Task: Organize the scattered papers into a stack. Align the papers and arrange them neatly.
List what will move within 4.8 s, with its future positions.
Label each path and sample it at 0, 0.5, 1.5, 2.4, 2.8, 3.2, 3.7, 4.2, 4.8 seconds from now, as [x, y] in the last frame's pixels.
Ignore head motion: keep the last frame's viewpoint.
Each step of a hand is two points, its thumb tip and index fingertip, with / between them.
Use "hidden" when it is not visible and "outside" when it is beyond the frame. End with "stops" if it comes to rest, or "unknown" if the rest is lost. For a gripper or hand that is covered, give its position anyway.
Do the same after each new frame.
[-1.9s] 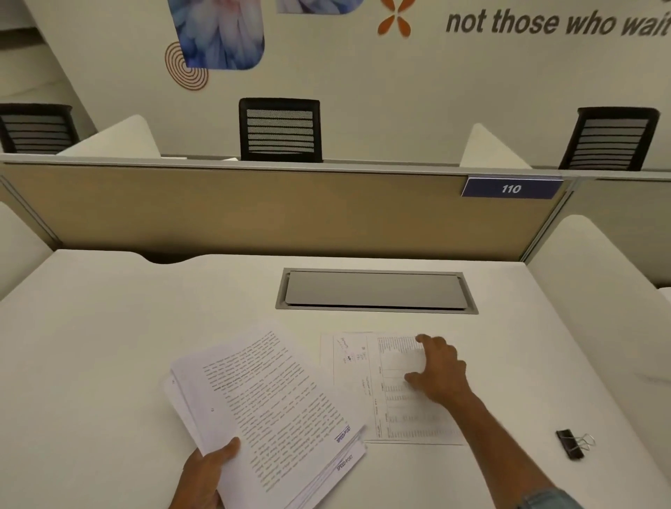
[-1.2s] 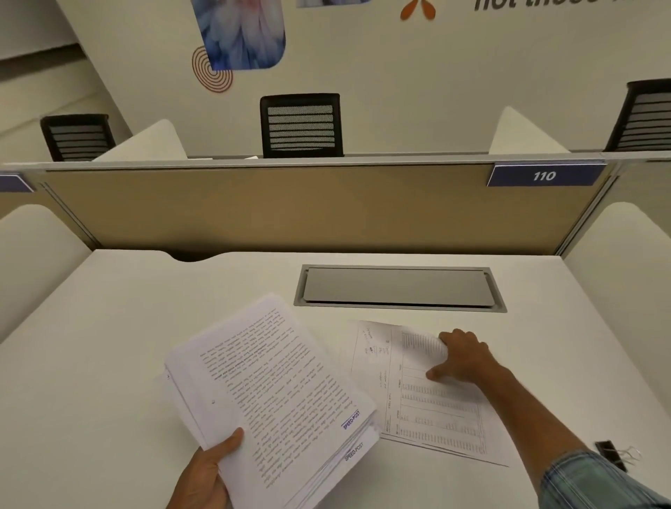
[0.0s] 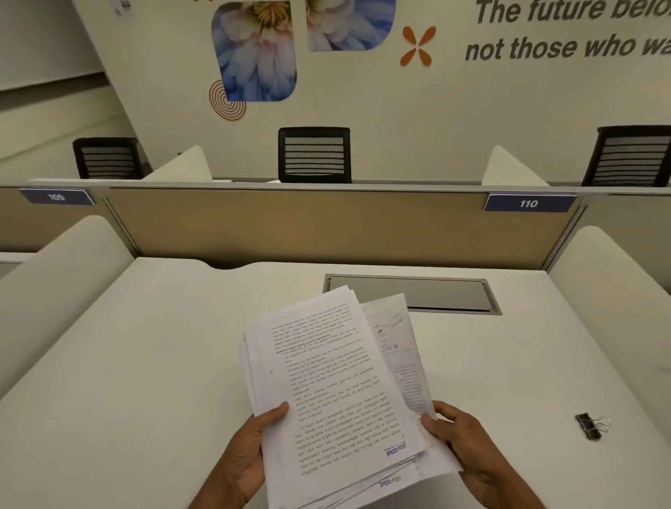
stack of printed papers: [335, 399] [336, 408] [337, 410] [325, 419] [334, 422] [335, 412] [346, 409] [351, 406] [356, 402]
left hand: [291, 413]/[299, 401] [293, 417]/[294, 390] [311, 415]/[304, 388] [290, 419]/[288, 399] [301, 419]/[296, 390] [304, 394]/[298, 371] [314, 393]/[305, 368] [318, 394]/[313, 373] [328, 410]/[325, 388]
right hand: [421, 422]/[413, 410] [417, 395]/[390, 408] [362, 422]/[364, 399] [353, 419]/[357, 402] [360, 416]/[366, 397] [365, 403]/[372, 381] [376, 391]/[375, 386] [379, 396]/[381, 386] [382, 406]/[378, 403]

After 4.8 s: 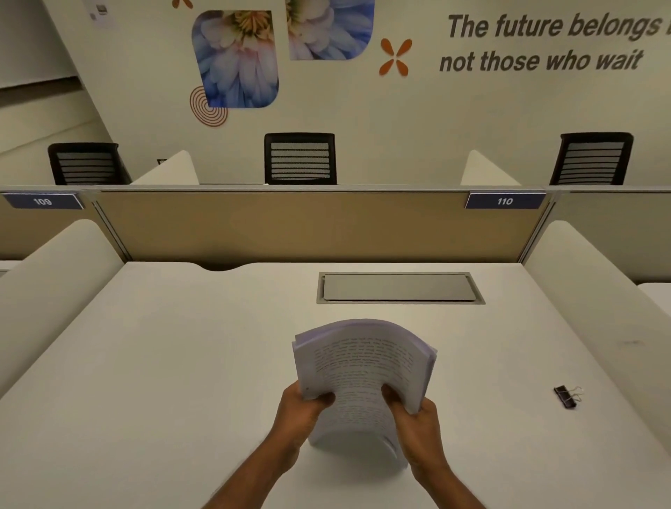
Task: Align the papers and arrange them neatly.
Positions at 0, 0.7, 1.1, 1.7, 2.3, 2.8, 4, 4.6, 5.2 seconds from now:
stack of printed papers: [362, 382] [380, 362] [355, 354] [350, 381] [348, 381] [350, 389] [348, 387] [348, 388] [378, 386]
left hand: [336, 392]/[331, 373] [330, 408]/[323, 384] [294, 368]/[294, 353] [301, 393]/[294, 372] [301, 394]/[299, 373] [298, 387]/[294, 368] [298, 398]/[296, 373] [299, 402]/[299, 386] [297, 391]/[300, 376]
right hand: [386, 384]/[383, 380] [398, 384]/[410, 358] [423, 377]/[419, 360] [397, 393]/[400, 373] [390, 391]/[392, 369] [397, 385]/[401, 369] [394, 394]/[397, 377] [395, 394]/[397, 382] [413, 402]/[414, 393]

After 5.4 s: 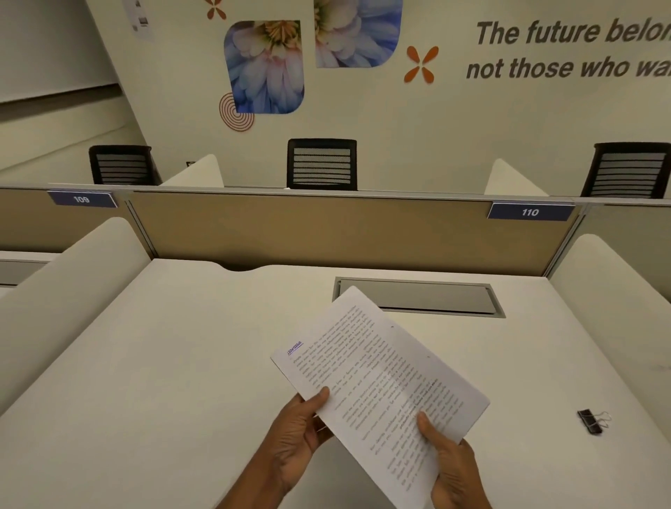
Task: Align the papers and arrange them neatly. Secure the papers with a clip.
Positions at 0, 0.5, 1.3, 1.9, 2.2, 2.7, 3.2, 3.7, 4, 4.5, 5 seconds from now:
stack of printed papers: [381, 397] [371, 399] [361, 395] [411, 407] [447, 419] [458, 416] [479, 431] [536, 424] [534, 422] [531, 428] [502, 421]
left hand: [332, 397]/[334, 380] [326, 378]/[325, 362] [316, 383]/[318, 367] [335, 397]/[335, 386] [364, 363]/[351, 345] [409, 370]/[395, 383] [471, 360]/[472, 379] [533, 356]/[531, 376] [541, 352]/[533, 373] [535, 360]/[530, 380] [515, 355]/[512, 375]
right hand: [411, 417]/[421, 406] [389, 447]/[402, 425] [440, 393]/[438, 383] [470, 394]/[461, 390] [495, 374]/[483, 375] [490, 365]/[480, 365] [504, 363]/[491, 369] [551, 351]/[542, 359] [558, 343]/[559, 367] [576, 348]/[573, 381] [603, 414]/[609, 422]

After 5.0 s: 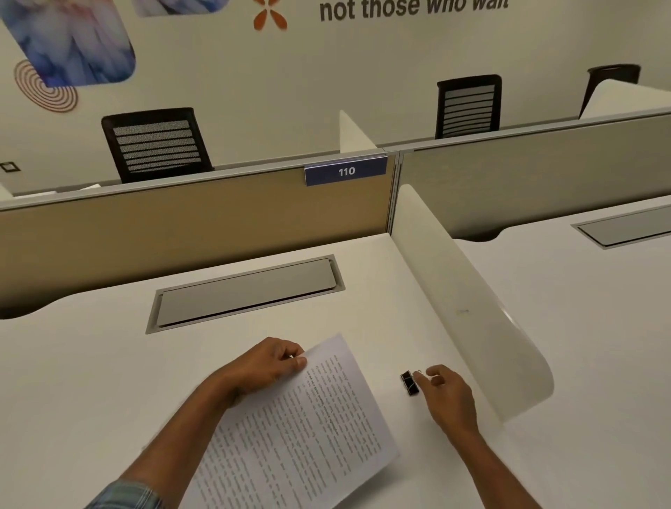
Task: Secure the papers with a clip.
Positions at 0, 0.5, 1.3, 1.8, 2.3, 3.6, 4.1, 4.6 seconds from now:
stack of printed papers: [288, 441] [286, 440] [269, 470] [263, 485] [261, 486] [261, 474] [283, 449] [333, 393]
black binder clip: [410, 383] [412, 379] [335, 336] [317, 368] [308, 379] [307, 367] [314, 347] [294, 305]
left hand: [306, 353]/[306, 376] [301, 356]/[304, 376] [305, 369]/[311, 383] [307, 377]/[309, 393] [299, 378]/[303, 391] [293, 369]/[298, 386] [305, 350]/[302, 372] [294, 322]/[305, 328]
right hand: [416, 374]/[424, 378] [417, 369]/[416, 378] [335, 326]/[340, 313] [313, 354]/[319, 344] [302, 365]/[311, 357] [303, 351]/[316, 343] [309, 334]/[313, 325] [400, 362]/[387, 364]

